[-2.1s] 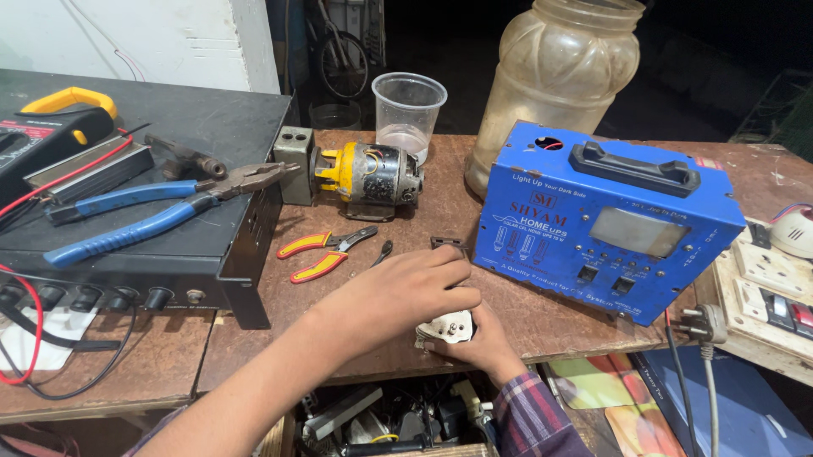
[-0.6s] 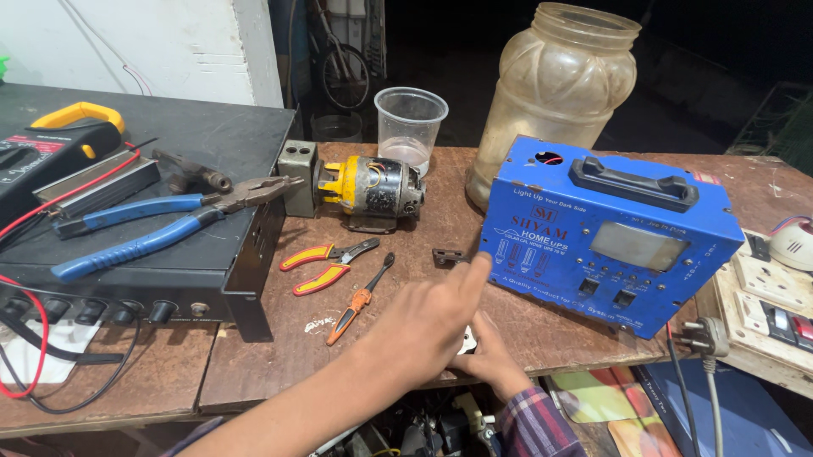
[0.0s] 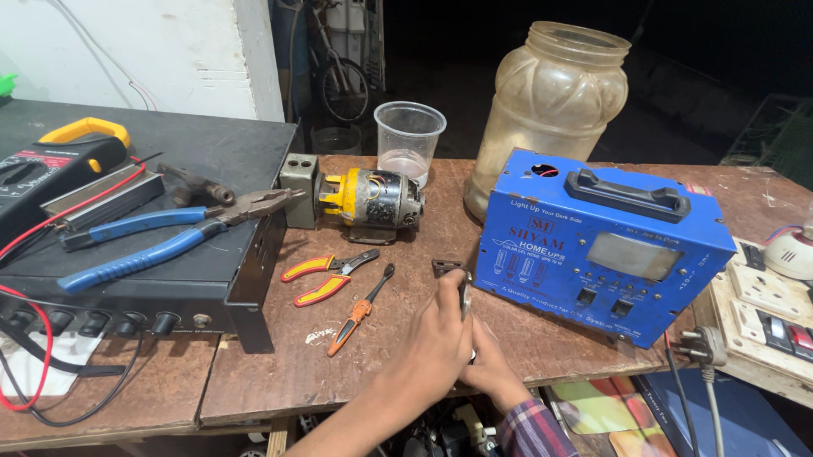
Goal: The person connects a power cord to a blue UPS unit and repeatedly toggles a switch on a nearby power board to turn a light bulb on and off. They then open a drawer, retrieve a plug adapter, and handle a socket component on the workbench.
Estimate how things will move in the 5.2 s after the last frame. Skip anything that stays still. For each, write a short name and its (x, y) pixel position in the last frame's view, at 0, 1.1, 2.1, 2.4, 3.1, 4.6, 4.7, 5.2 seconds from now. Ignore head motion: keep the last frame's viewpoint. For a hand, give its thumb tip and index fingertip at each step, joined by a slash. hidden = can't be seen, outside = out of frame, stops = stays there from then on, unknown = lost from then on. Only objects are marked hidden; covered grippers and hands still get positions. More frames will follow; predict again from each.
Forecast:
white three-pin plug base: (471, 354) (465, 343) (464, 341) (461, 344) (462, 344) (453, 341) (456, 342) (459, 344)
metal screwdriver with flat spanner head: (464, 296) (468, 284) (464, 286) (456, 289) (457, 290) (427, 257) (432, 258) (442, 261)
left hand: (470, 312)/(456, 273) (454, 306)/(456, 300) (447, 312)/(459, 298) (462, 310)/(451, 300) (462, 311)/(455, 298) (452, 276)/(437, 279) (459, 275)/(443, 281) (465, 278)/(451, 284)
right hand: (446, 364)/(452, 304) (440, 364)/(456, 308) (440, 363)/(452, 312) (437, 363)/(457, 303) (439, 363)/(455, 309) (469, 329)/(461, 313) (471, 331)/(464, 316) (471, 334)/(467, 332)

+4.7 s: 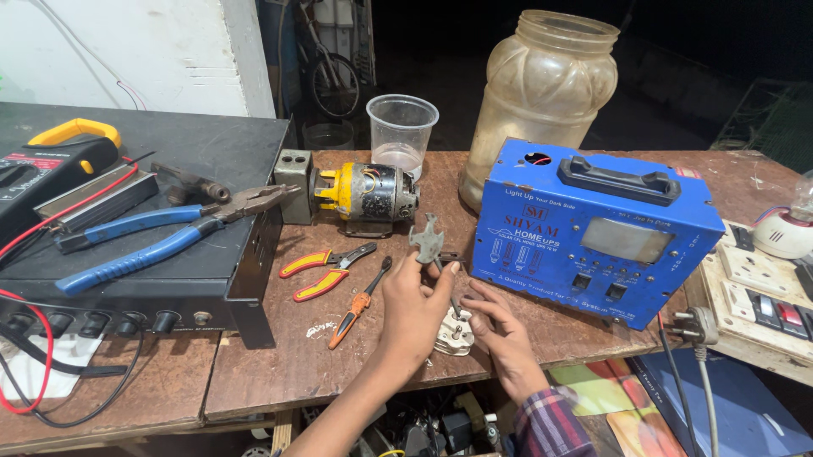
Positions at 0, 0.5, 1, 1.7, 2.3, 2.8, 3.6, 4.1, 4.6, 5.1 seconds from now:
white three-pin plug base: (455, 331) (458, 333) (462, 339) (447, 329) (449, 328) (452, 329) (446, 329) (444, 328) (450, 324) (473, 312)
white plug cover: (451, 347) (454, 348) (449, 346) (442, 344) (445, 344) (448, 345) (440, 344) (437, 343) (432, 333) (434, 327)
metal screwdriver with flat spanner head: (428, 248) (438, 250) (453, 253) (403, 285) (395, 297) stops
left hand: (455, 264)/(440, 271) (461, 268)/(448, 273) (473, 270)/(460, 272) (382, 317)/(392, 295) (439, 345)/(426, 298) (443, 352)/(441, 310) (423, 344)/(435, 303) (419, 342)/(426, 309) (417, 343)/(431, 307) (406, 340)/(427, 303)
right hand: (469, 320)/(462, 305) (469, 323)/(465, 321) (469, 325)/(466, 322) (476, 322)/(473, 312) (480, 327)/(475, 311) (482, 326)/(476, 307) (446, 360)/(457, 311) (451, 361)/(456, 308) (455, 353)/(465, 303) (475, 338)/(486, 302)

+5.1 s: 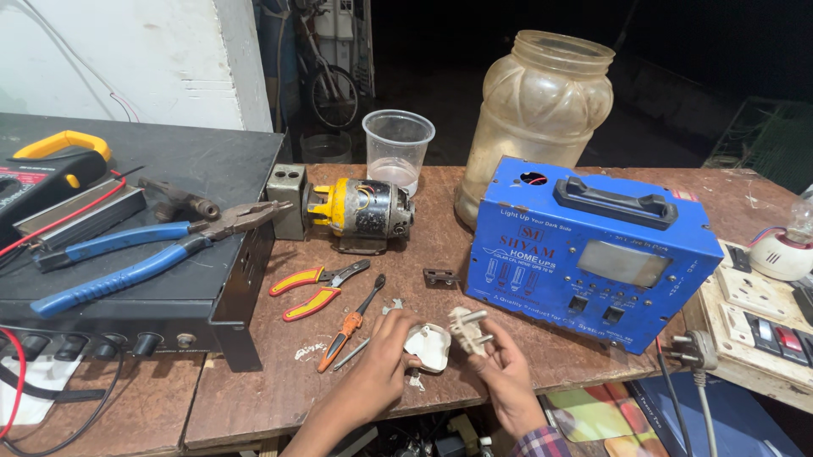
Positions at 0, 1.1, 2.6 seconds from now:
white three-pin plug base: (467, 330) (477, 327) (429, 350)
white plug cover: (428, 347) (319, 316) (315, 323)
left hand: (399, 360)/(420, 322) (322, 339)/(308, 311) (378, 359)/(385, 330)
right hand: (470, 357)/(481, 320) (472, 352)/(493, 315) (431, 378)/(443, 334)

